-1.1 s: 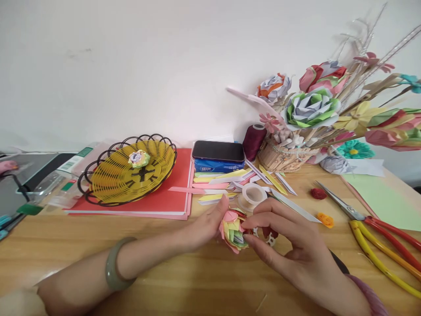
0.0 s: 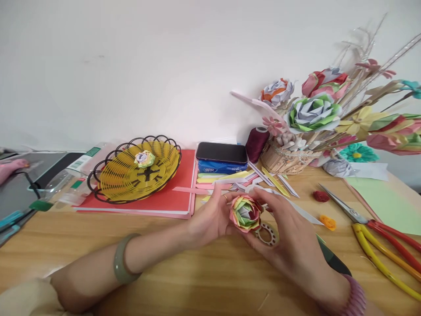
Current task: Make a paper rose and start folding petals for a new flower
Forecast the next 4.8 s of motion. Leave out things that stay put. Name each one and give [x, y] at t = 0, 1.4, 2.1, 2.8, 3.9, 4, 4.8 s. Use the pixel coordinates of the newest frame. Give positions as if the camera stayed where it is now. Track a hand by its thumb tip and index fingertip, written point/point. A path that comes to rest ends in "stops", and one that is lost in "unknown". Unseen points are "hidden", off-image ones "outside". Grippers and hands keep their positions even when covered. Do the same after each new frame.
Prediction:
pink, yellow and green paper rose: [245, 213] [242, 202] [247, 208] [248, 210] [248, 212] [247, 211] [243, 209]
left hand: [218, 180]/[253, 196] [233, 198]/[244, 190] [244, 224]/[262, 203] [247, 225]/[257, 216] [247, 228]/[255, 215] [247, 226]/[255, 213] [244, 222]/[251, 219]
right hand: [247, 222]/[252, 190] [255, 210]/[245, 209] [254, 213]/[257, 222] [266, 218]/[256, 217] [258, 220]/[254, 222] [257, 217]/[254, 220] [256, 214]/[251, 219]

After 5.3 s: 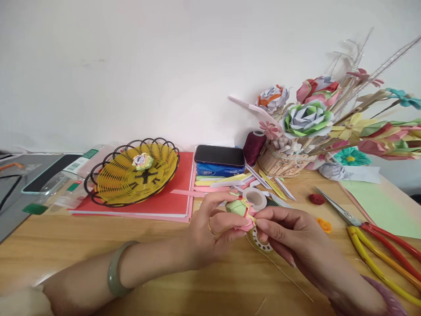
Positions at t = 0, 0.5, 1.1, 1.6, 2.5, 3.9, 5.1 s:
pink, yellow and green paper rose: [241, 215] [240, 212] [240, 213] [239, 213] [240, 210] [238, 209] [239, 206]
left hand: [243, 229]/[249, 226] [243, 226]/[247, 221] [241, 224]/[249, 222] [241, 225]/[245, 223] [243, 227]/[247, 216] [241, 225]/[257, 210] [239, 221]/[254, 196]
right hand: [252, 218]/[249, 227] [254, 218]/[248, 224] [259, 222]/[252, 219] [252, 216]/[250, 227] [253, 215]/[251, 230] [245, 218]/[244, 232] [247, 217]/[245, 220]

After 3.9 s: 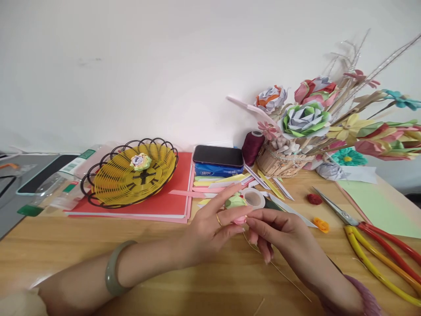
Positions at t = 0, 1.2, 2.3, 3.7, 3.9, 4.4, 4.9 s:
left hand: [239, 225]/[255, 211] [238, 222]/[253, 196] [242, 226]/[246, 216] [243, 227]/[253, 215] [243, 226]/[254, 216] [243, 227]/[253, 216] [243, 227]/[251, 213]
right hand: [243, 219]/[242, 232] [245, 218]/[243, 221] [244, 220]/[241, 227] [240, 221]/[241, 230] [240, 222]/[242, 231] [240, 222]/[242, 233] [244, 223]/[243, 234]

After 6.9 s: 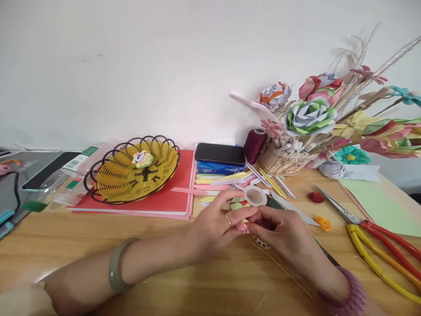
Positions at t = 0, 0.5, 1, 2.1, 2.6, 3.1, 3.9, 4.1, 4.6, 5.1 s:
pink, yellow and green paper rose: [239, 217] [240, 217] [240, 209] [241, 220] [241, 213] [244, 209] [247, 206] [248, 214] [244, 204] [243, 202]
left hand: [245, 225]/[259, 214] [245, 225]/[258, 213] [246, 224]/[248, 193] [236, 202]/[251, 203] [234, 199]/[245, 196] [234, 201]/[243, 186] [245, 219]/[249, 187] [240, 215]/[249, 186] [239, 208]/[244, 184] [242, 214]/[249, 188]
right hand: [242, 221]/[245, 230] [245, 222]/[248, 234] [254, 211]/[248, 210] [259, 226]/[253, 221] [258, 218]/[254, 212] [265, 213]/[261, 209] [263, 214]/[260, 212] [264, 211]/[258, 209] [266, 211]/[261, 214] [257, 209]/[250, 211]

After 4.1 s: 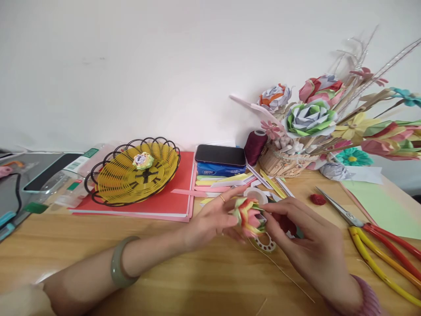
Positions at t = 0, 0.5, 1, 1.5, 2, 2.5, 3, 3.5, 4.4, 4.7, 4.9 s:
pink, yellow and green paper rose: [249, 217] [245, 207] [243, 205] [249, 209] [244, 204] [244, 205] [244, 207] [244, 208] [246, 212] stops
left hand: [241, 218]/[250, 188] [240, 210]/[245, 186] [243, 217]/[249, 190] [246, 228]/[261, 207] [241, 219]/[247, 195] [243, 222]/[248, 197] [245, 226]/[250, 201] [244, 228]/[249, 204] [247, 233]/[252, 213] stops
right hand: [264, 213]/[259, 211] [267, 213]/[262, 217] [258, 211]/[251, 213] [260, 212]/[257, 214] [255, 210]/[253, 215] [259, 205]/[257, 223] [256, 211]/[253, 213] [259, 209]/[254, 210] [257, 217]/[259, 223] [257, 215]/[259, 218] [258, 214]/[256, 216]

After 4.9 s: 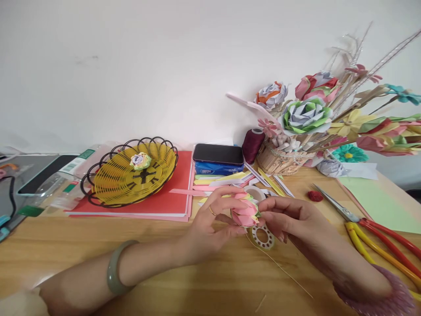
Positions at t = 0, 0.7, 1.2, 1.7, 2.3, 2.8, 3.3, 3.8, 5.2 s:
pink, yellow and green paper rose: [245, 211] [245, 211] [244, 210] [243, 209] [244, 213] [247, 215] [249, 219] [249, 217] [243, 211]
left hand: [245, 232]/[248, 210] [245, 232]/[249, 210] [244, 231]/[247, 206] [244, 229]/[246, 204] [244, 233]/[253, 214] [248, 236]/[257, 218] [248, 238]/[257, 222] [249, 237]/[256, 220] [234, 205]/[245, 193]
right hand: [256, 212]/[254, 214] [256, 215]/[254, 222] [253, 212]/[252, 217] [255, 209]/[252, 220] [254, 216]/[250, 226] [255, 217]/[253, 227] [252, 224]/[261, 231] [252, 223]/[258, 232] [262, 219]/[259, 215]

